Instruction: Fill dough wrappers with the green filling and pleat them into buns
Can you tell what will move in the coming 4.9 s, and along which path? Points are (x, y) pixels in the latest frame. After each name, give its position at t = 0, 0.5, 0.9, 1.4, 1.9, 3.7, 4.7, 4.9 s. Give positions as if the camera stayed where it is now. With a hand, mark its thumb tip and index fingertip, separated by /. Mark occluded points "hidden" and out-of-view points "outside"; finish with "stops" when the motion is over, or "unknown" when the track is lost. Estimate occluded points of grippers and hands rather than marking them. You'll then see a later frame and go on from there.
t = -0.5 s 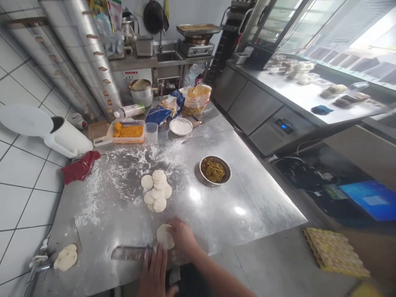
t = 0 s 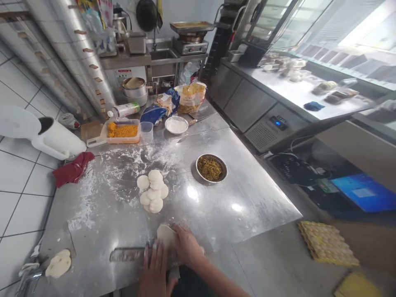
wooden rolling pin: (155, 255) (150, 251) (146, 248) (144, 256) (150, 242) (145, 256) (142, 253) (148, 230)
round dough wrapper: (166, 235) (153, 240) (117, 216) (117, 216) (117, 216) (117, 216) hidden hidden
round dough wrapper: hidden hidden (158, 206) (157, 239) hidden (141, 233) (117, 213) (117, 213)
right hand: (168, 230)/(169, 228) (157, 235)/(150, 234) (160, 214)/(152, 209) (159, 230)/(156, 231) (166, 229)/(161, 230) (139, 231)/(135, 225) (162, 228)/(158, 231) (163, 227)/(159, 224)

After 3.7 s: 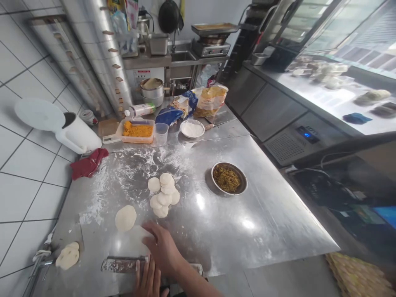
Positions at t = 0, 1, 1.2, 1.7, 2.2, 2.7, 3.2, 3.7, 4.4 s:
wooden rolling pin: (152, 267) (149, 264) (156, 239) (159, 267) (163, 261) (165, 242) (153, 265) (146, 265) (158, 272)
round dough wrapper: (154, 185) (154, 185) (154, 185) (154, 185) (154, 185) (154, 185) (154, 185) (163, 247) (169, 245)
round dough wrapper: (149, 241) (126, 215) stops
round dough wrapper: hidden (166, 249) (167, 247) (170, 244) (171, 244) (149, 235) (125, 226) stops
left hand: (164, 277)/(161, 261) (167, 266)/(164, 249) (175, 259)/(167, 233) (180, 265)/(175, 243) (182, 268)/(178, 246) (185, 258)/(175, 231) (167, 264)/(166, 249) (167, 255)/(162, 242) (179, 267)/(176, 249)
right hand: (148, 239)/(144, 232) (171, 239)/(167, 241) (173, 237)/(168, 234) (178, 235)/(173, 240) (183, 238)/(176, 237) (182, 238)/(176, 232) (149, 198)/(147, 191) (167, 233)/(162, 232) (180, 239)/(174, 239)

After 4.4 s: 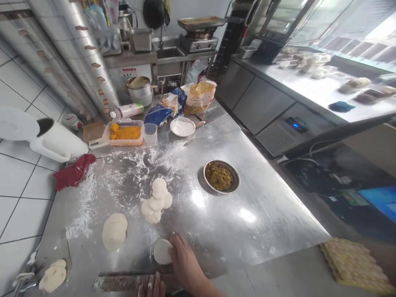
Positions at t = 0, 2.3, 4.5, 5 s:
wooden rolling pin: (148, 283) hidden (143, 290) (138, 280)
round dough wrapper: (163, 251) (118, 216) stops
round dough wrapper: hidden (160, 249) (167, 260) (192, 237)
right hand: (173, 244)/(166, 244) (164, 240)/(157, 234) (175, 262)/(173, 263) (186, 231)/(185, 234)

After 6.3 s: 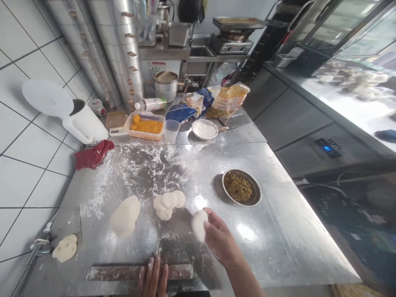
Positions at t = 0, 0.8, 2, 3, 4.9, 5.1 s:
wooden rolling pin: (140, 272) (139, 274) (143, 278) (154, 252) (147, 246) (149, 277)
round dough wrapper: (200, 225) (209, 218) hidden hidden (120, 205) (120, 205)
left hand: (162, 279)/(166, 264) (170, 285)/(167, 264) (177, 283)/(163, 257) (183, 269)/(174, 242) (173, 260)/(164, 237) (175, 269)/(175, 262)
right hand: (199, 216)/(192, 211) (221, 216)/(216, 213) unknown

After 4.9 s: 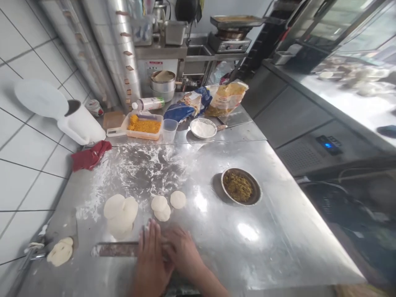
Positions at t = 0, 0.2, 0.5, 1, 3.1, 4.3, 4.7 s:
wooden rolling pin: (142, 249) (144, 282) (148, 268) (148, 286) (140, 255) (140, 277) (147, 257)
round dough wrapper: hidden (168, 258) (168, 252) (172, 265) (131, 221) stops
round dough wrapper: (159, 203) (159, 203) (159, 203) (159, 203) (174, 213) (166, 257) (172, 245)
left hand: (170, 263)/(160, 240) (171, 272)/(170, 265) (177, 275)/(174, 254) (181, 279)/(181, 271) (175, 265)/(166, 240) (175, 273)/(168, 255) (180, 272)/(169, 246)
right hand: (169, 249)/(163, 247) (176, 250)/(170, 252) (178, 254)/(171, 253) (187, 253)/(179, 254) (180, 230)/(174, 221) (170, 257)/(164, 255) (179, 253)/(172, 249)

